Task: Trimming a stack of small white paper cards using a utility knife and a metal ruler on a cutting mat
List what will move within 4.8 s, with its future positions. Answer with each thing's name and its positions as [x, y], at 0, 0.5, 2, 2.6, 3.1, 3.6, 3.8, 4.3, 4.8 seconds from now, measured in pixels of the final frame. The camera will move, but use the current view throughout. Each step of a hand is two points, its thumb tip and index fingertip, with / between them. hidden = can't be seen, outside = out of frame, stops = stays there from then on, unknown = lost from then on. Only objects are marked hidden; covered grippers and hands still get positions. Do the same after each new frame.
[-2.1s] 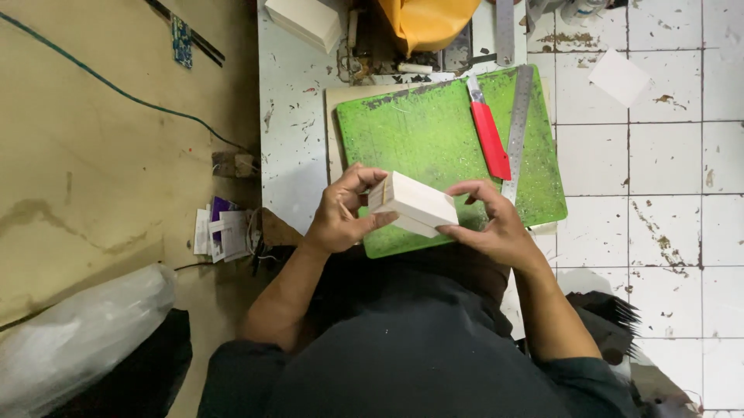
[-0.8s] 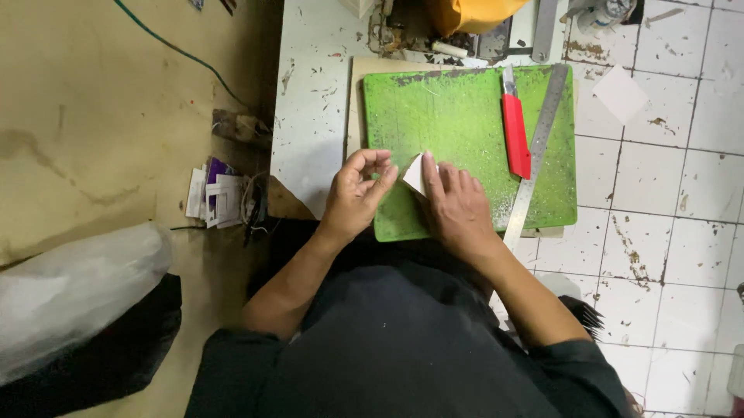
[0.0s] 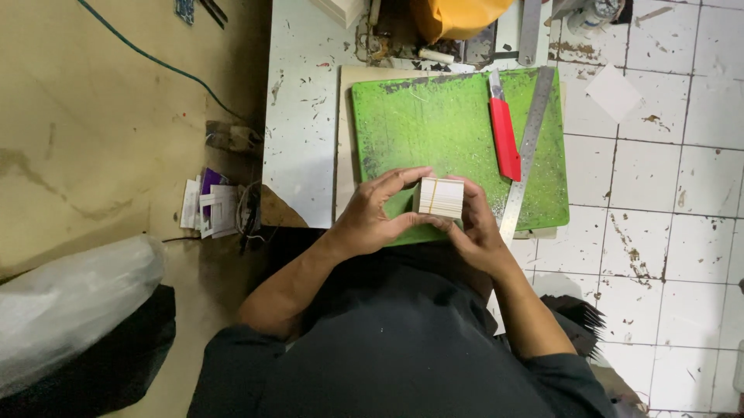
stack of small white paper cards: [441, 197] [441, 201] [422, 191] [422, 190] [423, 188] [422, 190] [422, 189] [423, 191] [428, 194]
left hand: [429, 218]/[430, 169] [425, 219]/[427, 176] [399, 205]/[384, 163] [398, 209]/[380, 164] [400, 211]/[385, 169] [396, 211]/[385, 172] [397, 211]/[387, 172] [396, 212]/[386, 173] [423, 213]/[437, 176]
right hand: [434, 223]/[451, 176] [435, 220]/[451, 178] [433, 217]/[460, 172] [436, 218]/[460, 175] [441, 213]/[462, 176] [441, 214]/[460, 174] [438, 218]/[457, 175] [446, 210]/[460, 174] [495, 247]/[540, 216]

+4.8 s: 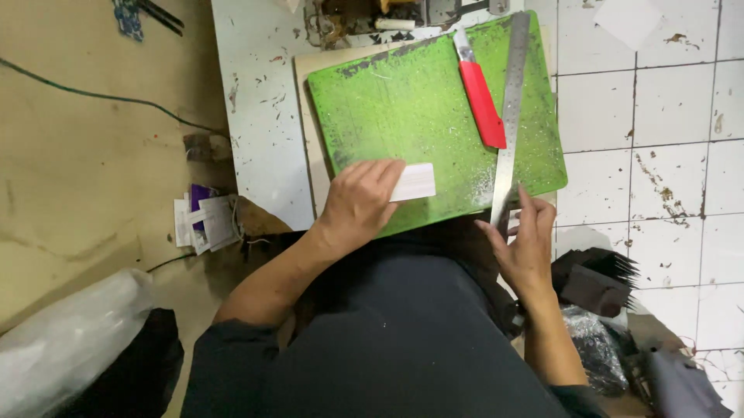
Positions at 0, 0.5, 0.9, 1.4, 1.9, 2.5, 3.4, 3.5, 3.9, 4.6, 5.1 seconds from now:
stack of small white paper cards: [399, 182] [406, 167] [411, 164] [404, 161] [393, 174] [393, 168] [393, 164] [392, 164] [393, 163] [393, 164] [377, 165]
metal ruler: [509, 128] [603, 111] [500, 114] [453, 166] [462, 143] [446, 116] [442, 113] [443, 112] [441, 113] [436, 115] [455, 118]
left hand: [398, 202]/[403, 163] [413, 191]/[403, 149] [417, 185]/[411, 143] [401, 180]/[405, 139] [397, 201]/[398, 153] [411, 173]/[400, 154] [410, 167]/[400, 151] [409, 166]/[400, 151] [411, 166]/[399, 152] [410, 167]/[399, 152] [343, 178]/[297, 131]
right hand: [481, 225]/[524, 187] [532, 243]/[537, 214] [482, 255]/[474, 242] [461, 260]/[450, 250] [451, 228]/[471, 182] [427, 202]/[429, 176] [419, 206]/[426, 177] [420, 203]/[426, 176] [422, 199]/[428, 172] [422, 200]/[427, 174] [456, 208]/[474, 170]

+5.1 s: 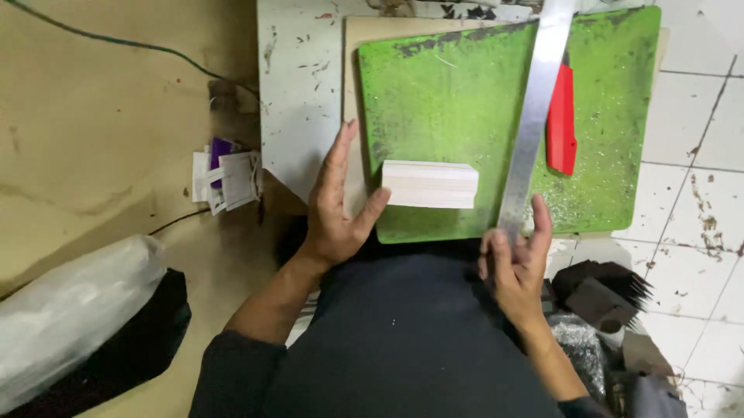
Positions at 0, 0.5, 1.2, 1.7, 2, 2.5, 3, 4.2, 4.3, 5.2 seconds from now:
stack of small white paper cards: [429, 185] [426, 190] [431, 190] [430, 191] [429, 193] [426, 195] [436, 193] [435, 179] [446, 179] [442, 165]
metal ruler: [528, 134] [508, 188] [483, 196] [483, 196] [483, 195] [496, 192] [491, 193] [488, 200] [531, 201] [518, 182]
left hand: [386, 191]/[343, 128] [407, 225]/[376, 174] [413, 225]/[383, 175] [408, 223]/[382, 176] [408, 224]/[383, 177] [399, 223]/[380, 180] [432, 225]/[429, 165] [441, 195]/[442, 163] [439, 194]/[442, 160] [415, 180]/[442, 145]
right hand: [502, 237]/[534, 200] [485, 271]/[479, 252] [474, 272]/[462, 257] [472, 272]/[461, 256] [475, 273]/[464, 255] [479, 269]/[470, 250] [478, 268]/[471, 249] [486, 296]/[476, 281] [501, 299]/[496, 281] [505, 293]/[514, 273]

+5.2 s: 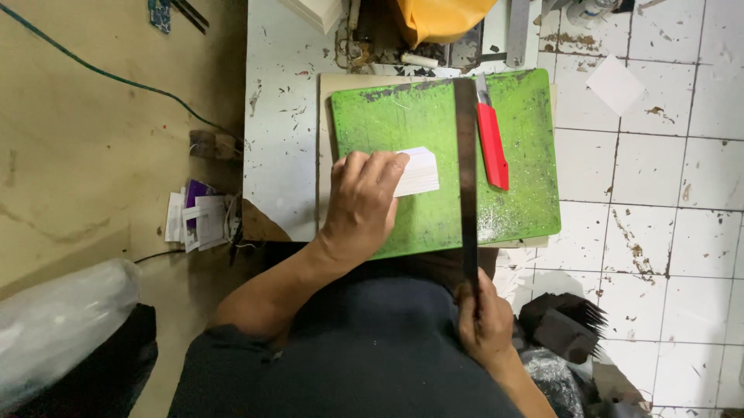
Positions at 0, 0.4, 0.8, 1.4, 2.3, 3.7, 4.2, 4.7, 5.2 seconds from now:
stack of small white paper cards: [406, 173] [406, 180] [399, 207] [403, 200] [401, 200] [401, 200] [399, 204] [400, 210] [389, 211]
metal ruler: [468, 193] [467, 182] [440, 175] stops
left hand: [384, 189]/[404, 154] [385, 201]/[405, 161] [387, 229]/[403, 191] [418, 207]/[417, 188] [415, 203]/[413, 189] [416, 203]/[414, 189] [415, 203]/[412, 188] [416, 207]/[414, 182] [387, 185]/[379, 162]
right hand: [471, 292]/[476, 269] [471, 267]/[477, 244] [438, 239]/[449, 219] [428, 225]/[432, 209] [426, 223]/[429, 207] [422, 227]/[428, 207] [425, 226]/[423, 215] [420, 230]/[425, 218] [420, 229]/[426, 217]

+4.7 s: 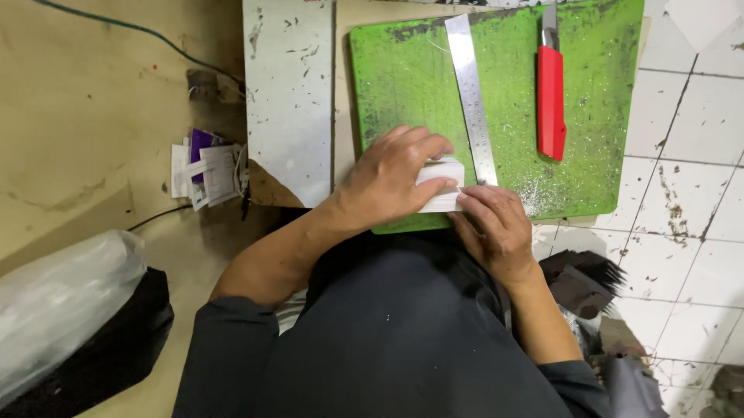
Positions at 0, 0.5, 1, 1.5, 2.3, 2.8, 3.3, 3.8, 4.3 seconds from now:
stack of small white paper cards: [429, 186] [415, 185] [411, 186] [416, 182] [424, 179] stops
left hand: [448, 184]/[450, 153] [416, 155]/[408, 128] [378, 219]/[362, 188] [420, 207]/[426, 198] [446, 206]/[447, 189] stops
right hand: [451, 210]/[459, 197] [450, 207]/[459, 195] [449, 208]/[458, 196] [451, 207]/[458, 196] [468, 208]/[468, 186] [477, 202]/[468, 185] [478, 197]/[469, 188] [477, 187]/[470, 183] [479, 183]/[470, 174]

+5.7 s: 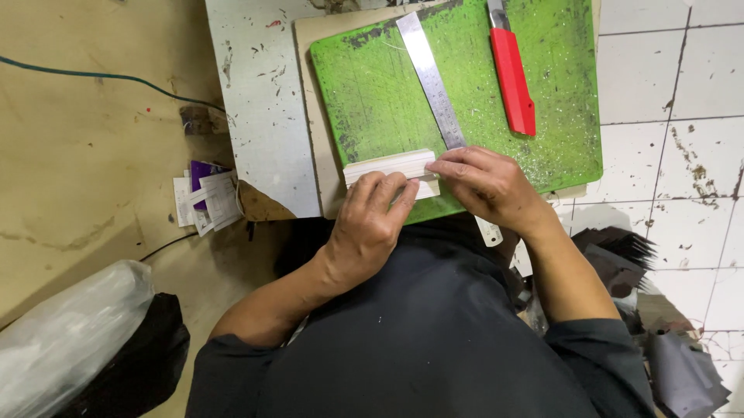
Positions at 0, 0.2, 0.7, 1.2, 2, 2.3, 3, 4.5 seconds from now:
stack of small white paper cards: [393, 176] [391, 178] [390, 179] [389, 179] [389, 184] [389, 184] [396, 181] [411, 186]
left hand: [408, 195]/[415, 185] [405, 195]/[414, 185] [404, 196]/[412, 188] [404, 197]/[410, 190] [405, 200]/[409, 195] [405, 199]/[411, 192] [414, 195]/[394, 158] [404, 207]/[416, 167]
right hand: [447, 174]/[432, 171] [447, 173]/[432, 168] [449, 175]/[429, 169] [441, 182]/[429, 179] [436, 185]/[428, 178] [429, 180]/[426, 173] [424, 181]/[423, 176] [666, 236]/[694, 228]

